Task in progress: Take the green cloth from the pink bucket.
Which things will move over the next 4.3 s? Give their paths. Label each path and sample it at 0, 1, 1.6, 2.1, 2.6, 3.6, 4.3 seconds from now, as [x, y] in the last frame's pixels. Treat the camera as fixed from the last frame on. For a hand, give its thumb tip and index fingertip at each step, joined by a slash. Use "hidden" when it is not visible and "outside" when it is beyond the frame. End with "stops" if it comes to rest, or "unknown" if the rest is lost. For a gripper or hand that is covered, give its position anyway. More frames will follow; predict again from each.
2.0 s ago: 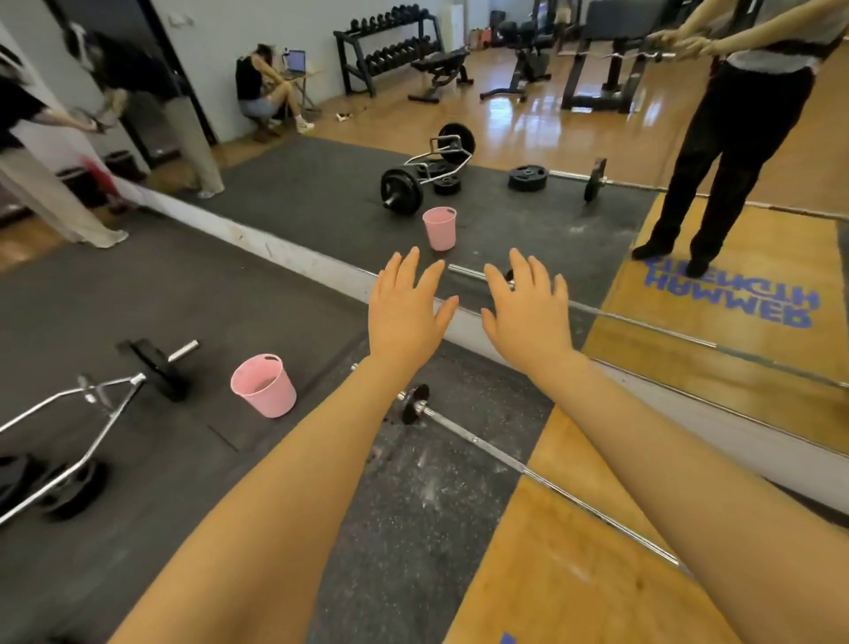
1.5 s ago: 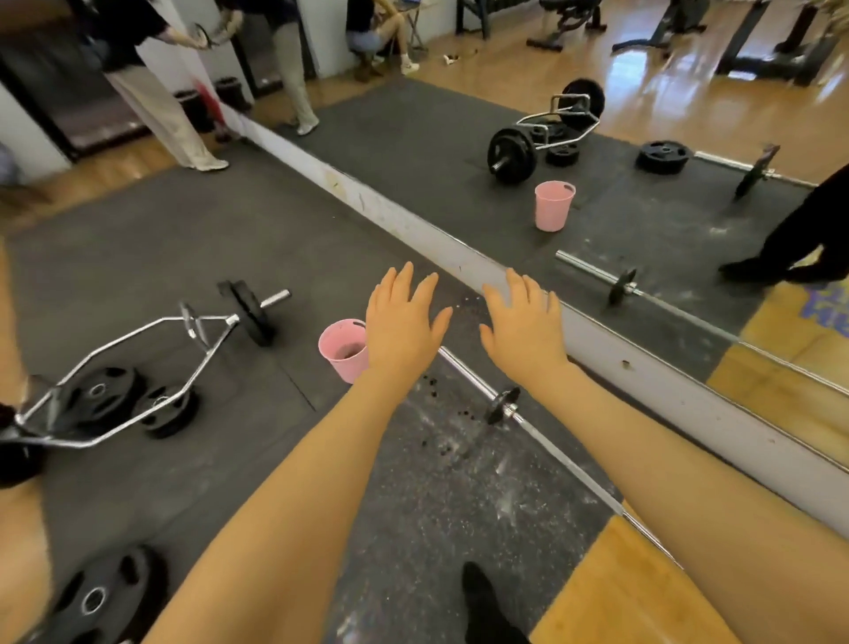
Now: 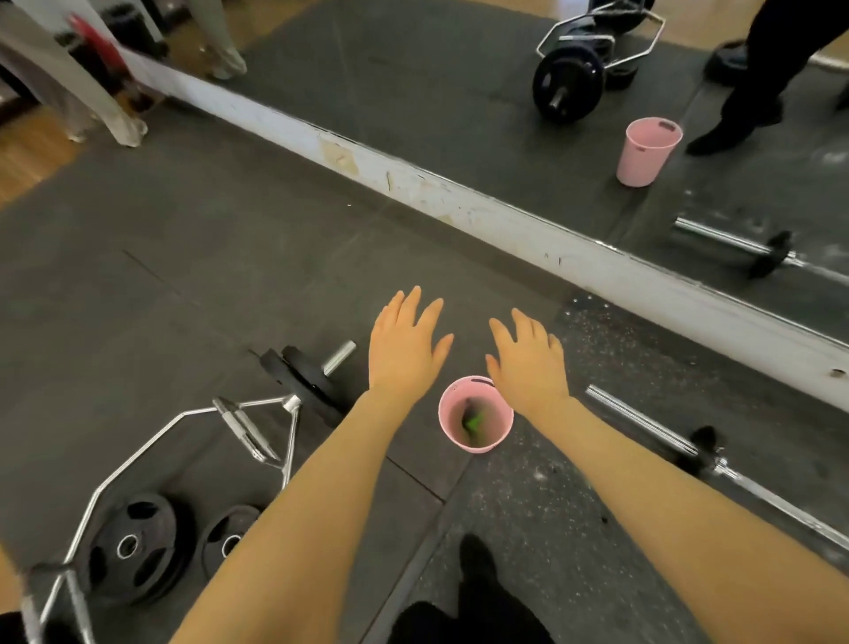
green cloth with black trim: [472, 422] [472, 422] [472, 422] [472, 422] [466, 424] [455, 428] [455, 438]
left hand: [445, 334]/[432, 299] [437, 369]/[441, 348] [456, 398]/[459, 381] [457, 400]/[460, 384] [454, 396]/[456, 380] [453, 403]/[457, 386] [447, 409]/[450, 395]
right hand: [490, 354]/[496, 318] [456, 393]/[471, 378] [461, 408]/[471, 396] [460, 429]/[463, 400] [466, 421]/[466, 409] [453, 433]/[452, 419] [441, 439]/[450, 433]

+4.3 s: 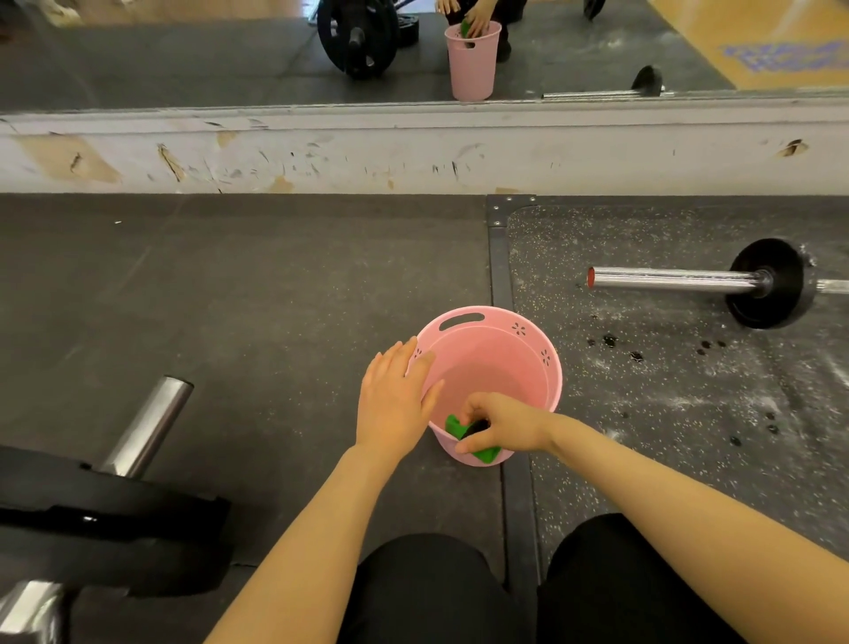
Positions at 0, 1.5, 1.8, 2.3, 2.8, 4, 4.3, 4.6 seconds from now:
green cloth with black trim: [474, 440] [484, 386] [483, 380] [484, 380] [487, 383] [483, 367] [479, 375] [480, 374]
left hand: [435, 382]/[425, 354] [440, 356]/[433, 334] [440, 357]/[433, 333] [449, 359]/[442, 341] [454, 366]/[447, 345] [440, 385]/[435, 364] stops
right hand: [455, 452]/[465, 428] [469, 345]/[474, 376] [461, 369]/[466, 372] [478, 376]/[464, 354] [487, 381]/[479, 372] [470, 355]/[484, 382] [457, 370]/[458, 350] [458, 367]/[458, 357]

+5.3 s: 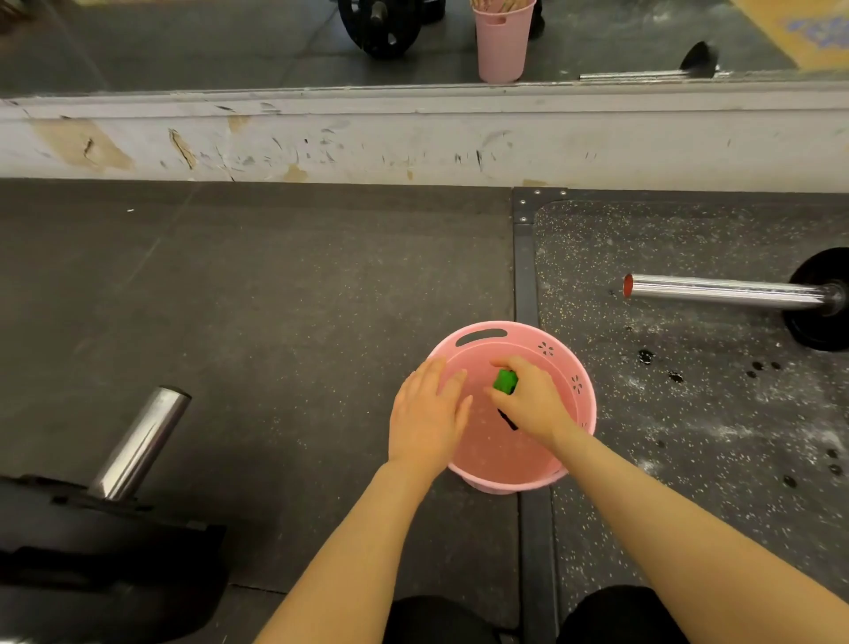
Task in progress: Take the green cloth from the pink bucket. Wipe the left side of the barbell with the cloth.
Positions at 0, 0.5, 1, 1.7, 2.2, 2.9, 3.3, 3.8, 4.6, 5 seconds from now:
green cloth with black trim: [505, 388] [671, 233] hidden hidden outside [721, 261] [695, 270] [701, 260] [665, 282] [693, 255]
left hand: [464, 397]/[456, 372] [540, 170]/[516, 148] unknown
right hand: [488, 391]/[490, 362] [672, 244]/[646, 194] unknown

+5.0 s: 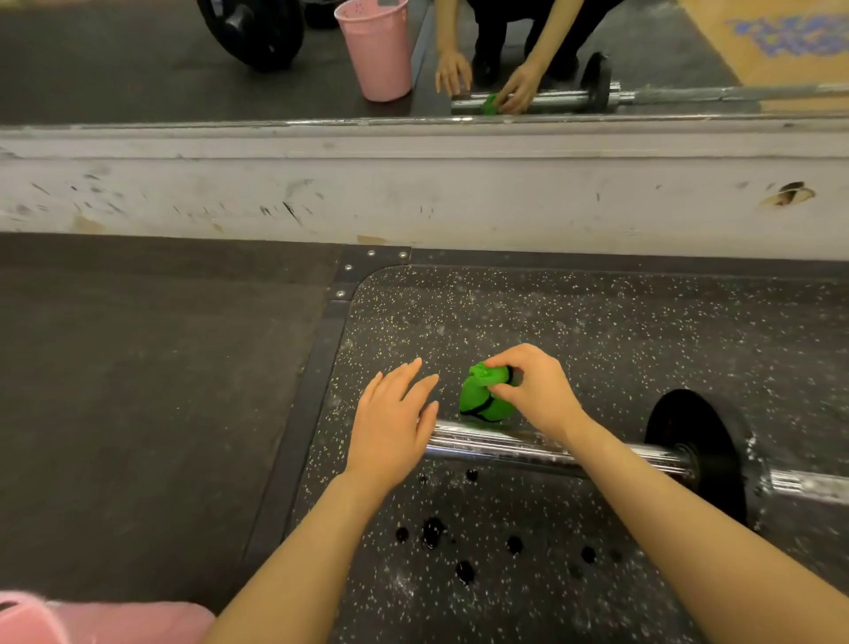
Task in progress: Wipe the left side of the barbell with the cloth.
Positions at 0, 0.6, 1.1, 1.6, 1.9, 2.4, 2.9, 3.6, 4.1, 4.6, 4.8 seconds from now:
green cloth with black trim: [486, 393] [482, 437] [486, 436] [446, 430] [487, 435] [444, 429] [455, 433] [458, 426] [489, 403] [444, 388] [491, 385]
straight steel barbell with black plates: [700, 466] [700, 466] [696, 469] [699, 472] [698, 472] [698, 470] [698, 470] [698, 462] [694, 441] [692, 433] [690, 422]
left hand: [430, 402]/[429, 381] [466, 433]/[468, 401] [501, 448]/[487, 405] [447, 456]/[437, 417] [498, 454]/[491, 420] [450, 451]/[446, 415] [454, 457]/[458, 417] [461, 446]/[463, 409] [491, 426]/[493, 390] [444, 411]/[447, 378] [492, 409]/[495, 377]
right hand: [490, 385]/[483, 363] [473, 457]/[476, 427] [525, 445]/[520, 429] [532, 451]/[538, 430] [532, 450]/[538, 429] [533, 448]/[536, 429] [532, 446]/[535, 427] [533, 433]/[535, 418] [547, 423]/[555, 395] [546, 413]/[548, 392] [547, 399]/[548, 382]

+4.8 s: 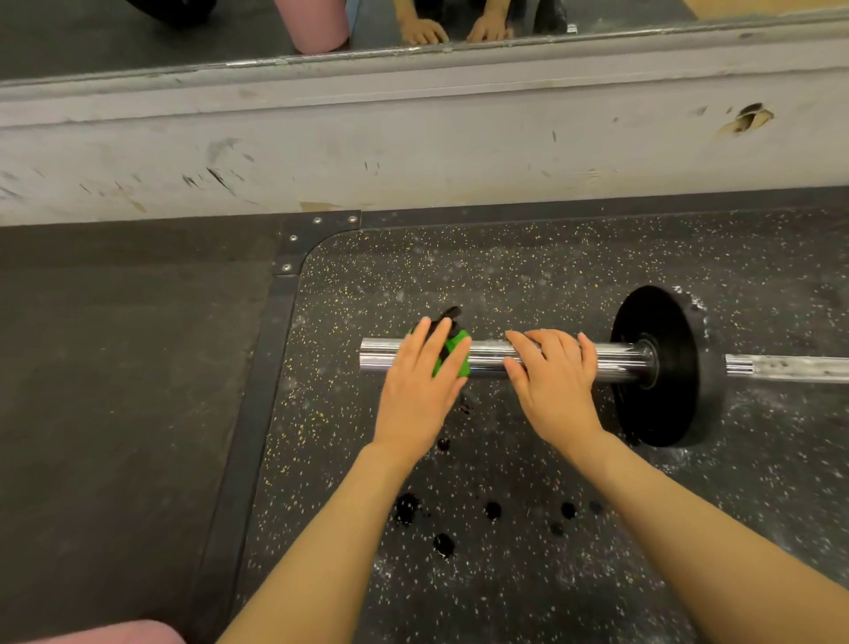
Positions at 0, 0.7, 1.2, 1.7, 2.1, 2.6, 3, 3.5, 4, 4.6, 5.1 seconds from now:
green cloth with black trim: [452, 347] [447, 341] [414, 333] [407, 313] [455, 302] [422, 290] [442, 292] [442, 304] [492, 305] [493, 308] [506, 313]
straight steel barbell with black plates: [661, 364] [658, 356] [657, 351] [650, 330] [648, 318] [645, 307] [643, 306] [655, 317] [736, 322] stops
left hand: [456, 372]/[457, 339] [449, 360]/[451, 328] [419, 353]/[420, 319] [408, 334]/[409, 300] [468, 327]/[468, 293] [434, 314]/[432, 282] [439, 324]/[447, 284] [441, 322]/[445, 292] [490, 324]/[494, 295] [493, 322]/[494, 295] [502, 333]/[505, 299]
right hand: [513, 356]/[514, 337] [506, 360]/[518, 327] [505, 351]/[514, 323] [514, 328]/[520, 302] [514, 316]/[518, 294] [515, 300]/[515, 284] [515, 299]/[516, 282] [525, 305]/[534, 275] [641, 311]/[648, 283] [634, 316]/[649, 288] [635, 322]/[652, 295]

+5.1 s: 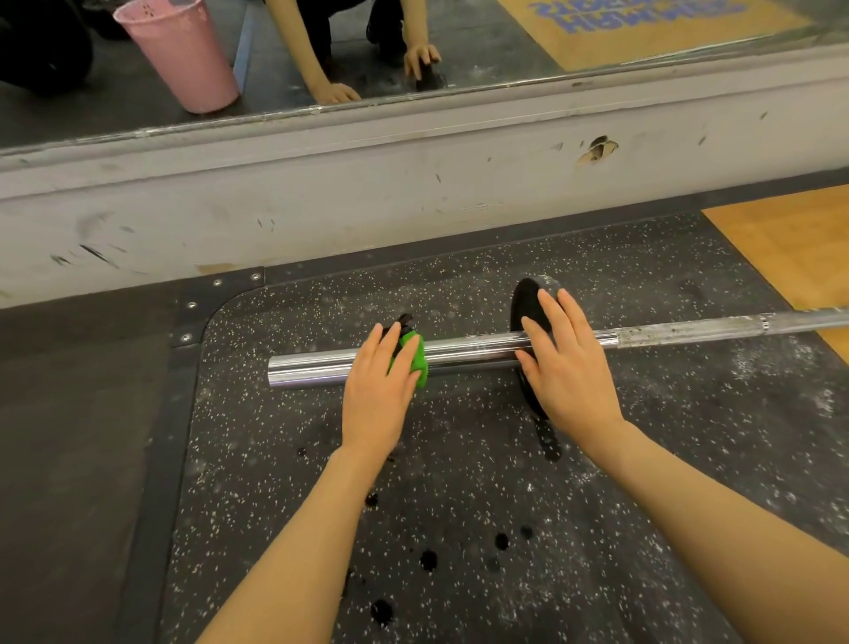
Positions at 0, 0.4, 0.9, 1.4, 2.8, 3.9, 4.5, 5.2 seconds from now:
green cloth with black trim: [411, 355] [471, 346] [487, 343] [460, 365] [441, 382] [520, 439] stops
straight steel barbell with black plates: [609, 340] [612, 341] [623, 337] [628, 355] [657, 371] [699, 433] [706, 432] [693, 435]
left hand: [411, 375]/[408, 341] [472, 374]/[474, 339] [486, 371]/[485, 328] [462, 379]/[451, 345] [437, 406]/[442, 369] [516, 457]/[518, 419] [512, 461]/[513, 419] [515, 457]/[512, 423]
right hand: [525, 347]/[536, 319] [519, 359]/[532, 322] [536, 319]/[544, 282] [541, 346]/[551, 303] [550, 330]/[560, 286] [598, 427]/[606, 368] [594, 428]/[597, 372] [559, 395]/[551, 363]

